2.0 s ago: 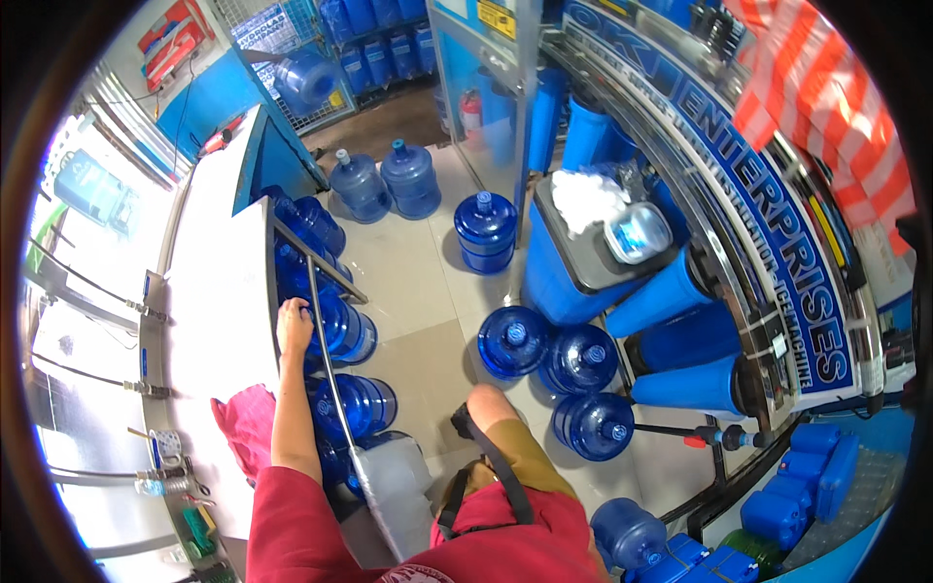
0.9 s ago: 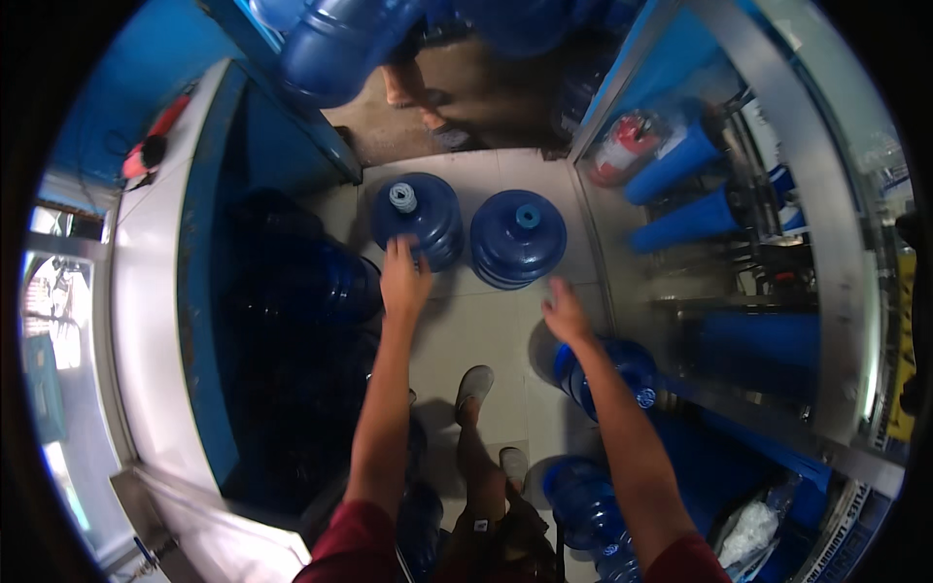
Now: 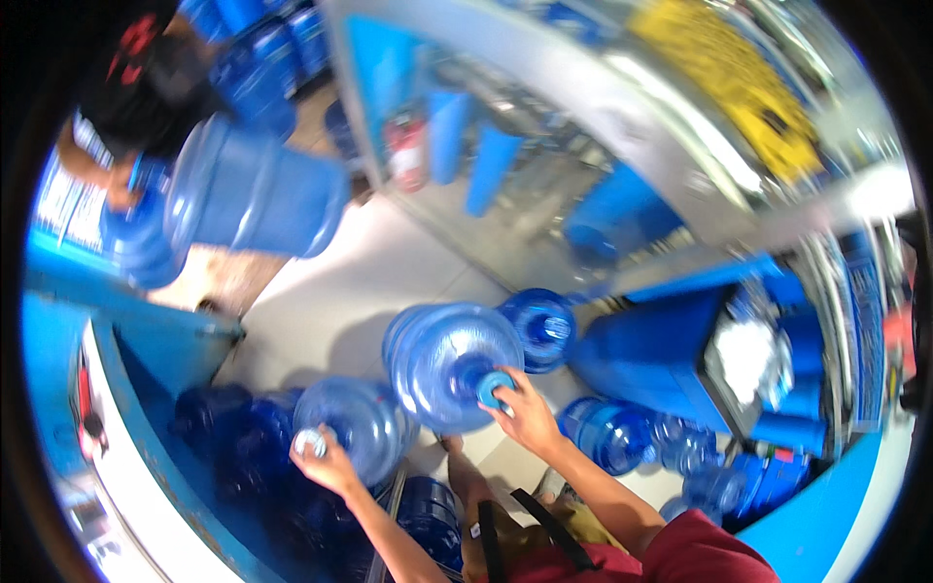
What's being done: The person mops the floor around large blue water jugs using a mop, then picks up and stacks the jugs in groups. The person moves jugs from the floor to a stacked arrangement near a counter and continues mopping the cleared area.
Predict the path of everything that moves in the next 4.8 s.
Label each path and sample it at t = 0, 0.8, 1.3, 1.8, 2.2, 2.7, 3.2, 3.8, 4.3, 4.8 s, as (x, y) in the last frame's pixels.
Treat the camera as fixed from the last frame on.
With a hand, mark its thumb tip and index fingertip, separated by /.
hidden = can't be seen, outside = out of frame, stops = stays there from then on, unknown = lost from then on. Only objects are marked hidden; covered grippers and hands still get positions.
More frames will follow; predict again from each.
blue water jug with white-wrapped cap: (350, 430) (768, 539) (803, 540) (827, 486) (826, 443) (790, 412) (762, 407) (755, 407) (754, 399) hidden
blue water jug with teal cap: (452, 364) outside outside (806, 539) (812, 511) (796, 470) (766, 453) (753, 457) (757, 460) hidden

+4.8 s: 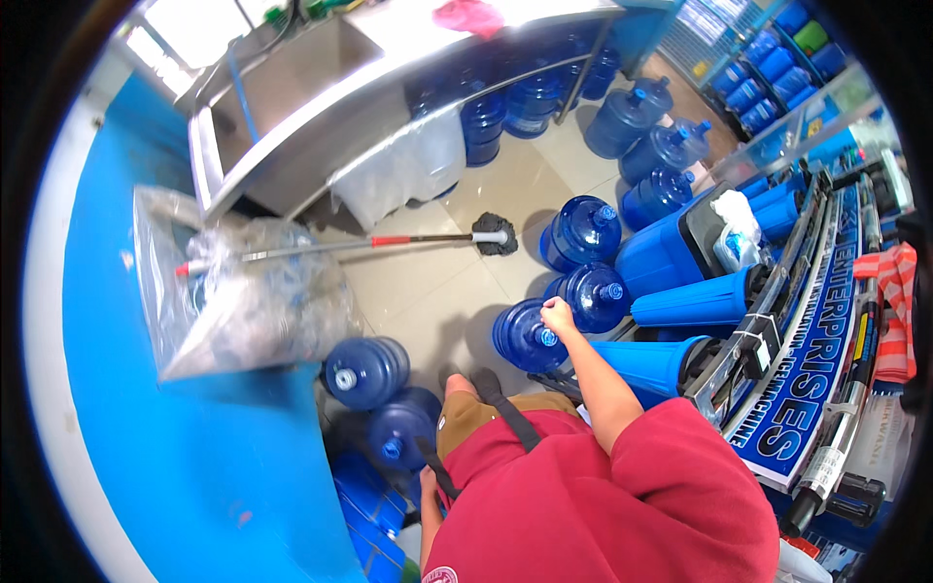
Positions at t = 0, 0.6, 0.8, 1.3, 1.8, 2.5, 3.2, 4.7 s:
blue water jug with light blue cap: (618, 122) (618, 122) (618, 122) (618, 122) (618, 122) (618, 122) (616, 119) (616, 101)
blue water jug with light blue cap: (659, 153) (659, 153) (659, 153) (659, 153) (659, 153) (659, 153) (678, 133) (652, 152)
left hand: (433, 463)/(434, 458) (391, 131)/(394, 119) (398, 83)/(385, 57) (381, 103)/(376, 69) (579, 20)/(577, 25) (631, 107)/(629, 99) (626, 112)/(622, 102) (660, 95)/(653, 89)
right hand: (542, 312)/(543, 307) (523, 267)/(534, 259) (474, 174)/(481, 164) (550, 254)/(552, 256) (581, 236)/(581, 241) (670, 156)/(676, 161) (694, 128)/(706, 130) (694, 141)/(698, 145)

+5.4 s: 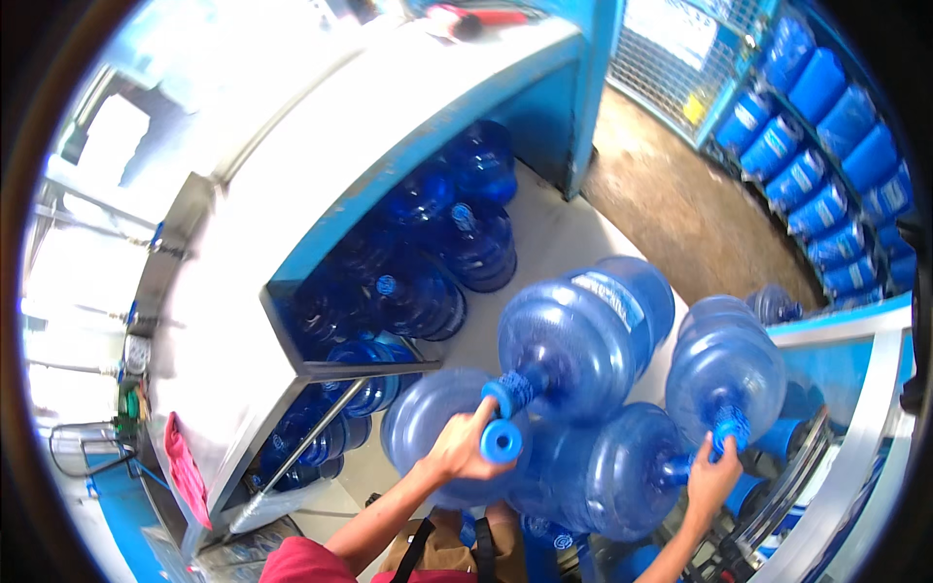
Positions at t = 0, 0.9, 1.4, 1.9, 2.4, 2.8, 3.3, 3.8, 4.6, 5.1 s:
blue water jug with light blue cap: (445, 434) outside outside outside outside outside outside outside outside outside
blue water jug with light blue cap: (605, 469) hidden hidden outside outside outside outside outside outside outside
blue water jug with teal neck: (583, 338) (333, 528) outside outside outside outside outside outside hidden hidden
blue water jug with blue-wrapped neck: (725, 372) hidden hidden hidden hidden hidden hidden hidden hidden outside
left hand: (510, 454)/(499, 408) outside/(316, 571) outside outside outside outside outside outside unknown

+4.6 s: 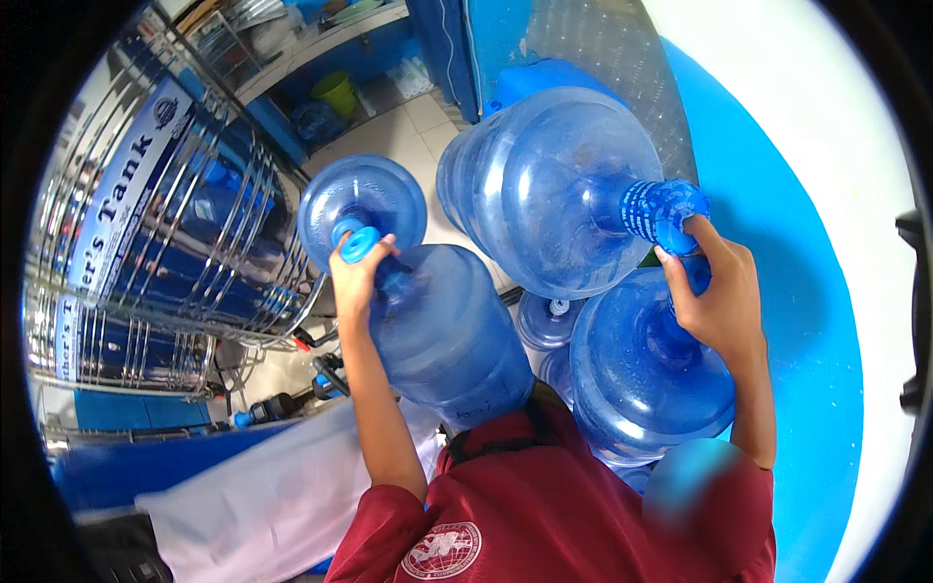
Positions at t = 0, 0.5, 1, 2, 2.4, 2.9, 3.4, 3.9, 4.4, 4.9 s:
blue water jug with light blue cap: (445, 332) (411, 200) (410, 149) (403, 186) (422, 195) (434, 200) (438, 192) (421, 160) (451, 143) (459, 148)
blue water jug with light blue cap: (650, 364) (581, 250) (530, 237) (461, 261) (473, 270) (476, 276) (491, 266) (481, 280) (468, 288) (448, 253)
blue water jug with teal neck: (362, 213) (356, 116) (415, 80) (449, 146) (476, 162) (490, 176) stops
blue water jug with blue-wrapped neck: (554, 191) (522, 157) (503, 162) (501, 197) (509, 209) (516, 220) (521, 214) stops
left hand: (390, 237)/(382, 240) (365, 136)/(360, 141) (396, 86)/(394, 93) (441, 131)/(439, 135) (472, 156)/(469, 160) (477, 181)/(476, 183) (436, 200)/(444, 190) (422, 148)/(419, 141) (450, 135)/(446, 132) (454, 141)/(455, 134)
right hand: (665, 255)/(676, 232) (559, 194)/(564, 175) (500, 189)/(509, 177) (480, 230)/(486, 232) (485, 242)/(492, 243) (494, 254)/(507, 245) (487, 270)/(502, 265) (455, 281)/(481, 294) (439, 281)/(461, 304) (410, 246)/(433, 263)

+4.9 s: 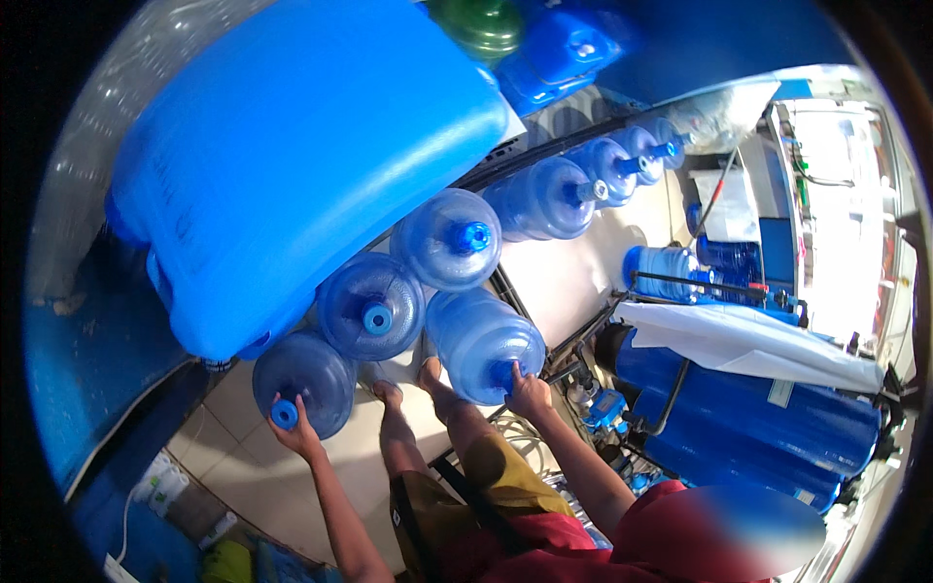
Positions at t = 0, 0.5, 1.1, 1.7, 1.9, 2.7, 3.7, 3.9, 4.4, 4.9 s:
blue water jug with light blue cap: (303, 383) (303, 381) (279, 382) stops
blue water jug with light blue cap: (485, 345) (506, 347) (495, 362) (484, 392) (449, 437) (274, 501) (212, 422) stops
left hand: (295, 398)/(275, 399) (306, 407)/(283, 394) (283, 412)/(259, 396) (390, 448)/(355, 422) (471, 510)/(420, 465) (288, 511)/(267, 507) (243, 446)/(241, 449) (328, 439)/(333, 444) (417, 363)/(415, 362) (421, 396)/(386, 378)
right hand: (505, 399)/(518, 360) (514, 403)/(531, 371) (543, 399)/(543, 363) (523, 426)/(534, 397) (506, 495)/(502, 441) (361, 529)/(345, 508) (514, 437)/(509, 438) (526, 440)/(519, 439) (531, 419)/(527, 415) (586, 372)/(580, 371)

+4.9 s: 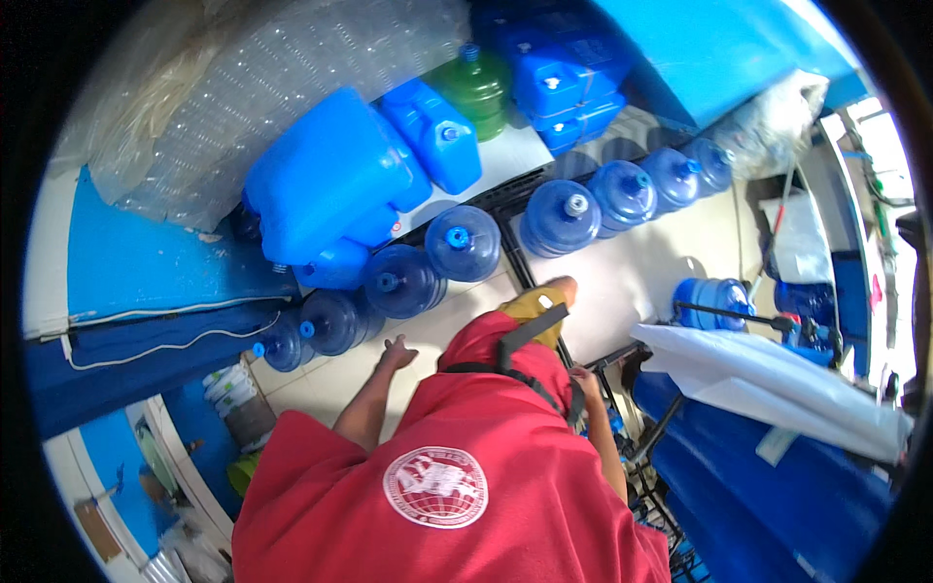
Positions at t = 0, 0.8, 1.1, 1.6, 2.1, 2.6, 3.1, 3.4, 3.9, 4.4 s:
left hand: (418, 351)/(402, 335) (677, 169)/(672, 167) (742, 1)/(745, 0) outside (841, 179)/(843, 171) (834, 253)/(845, 234) (822, 239)/(833, 214) (838, 252)/(838, 231) (866, 377)/(863, 376) (819, 419)/(816, 419)
right hand: (567, 373)/(564, 371) (723, 312)/(712, 318) (724, 315)/(715, 321) (709, 289)/(703, 288) (724, 303)/(718, 302) (743, 308)/(735, 309) (762, 328)/(759, 327) (765, 336)/(760, 332) (816, 382)/(816, 381) (778, 441)/(774, 444)

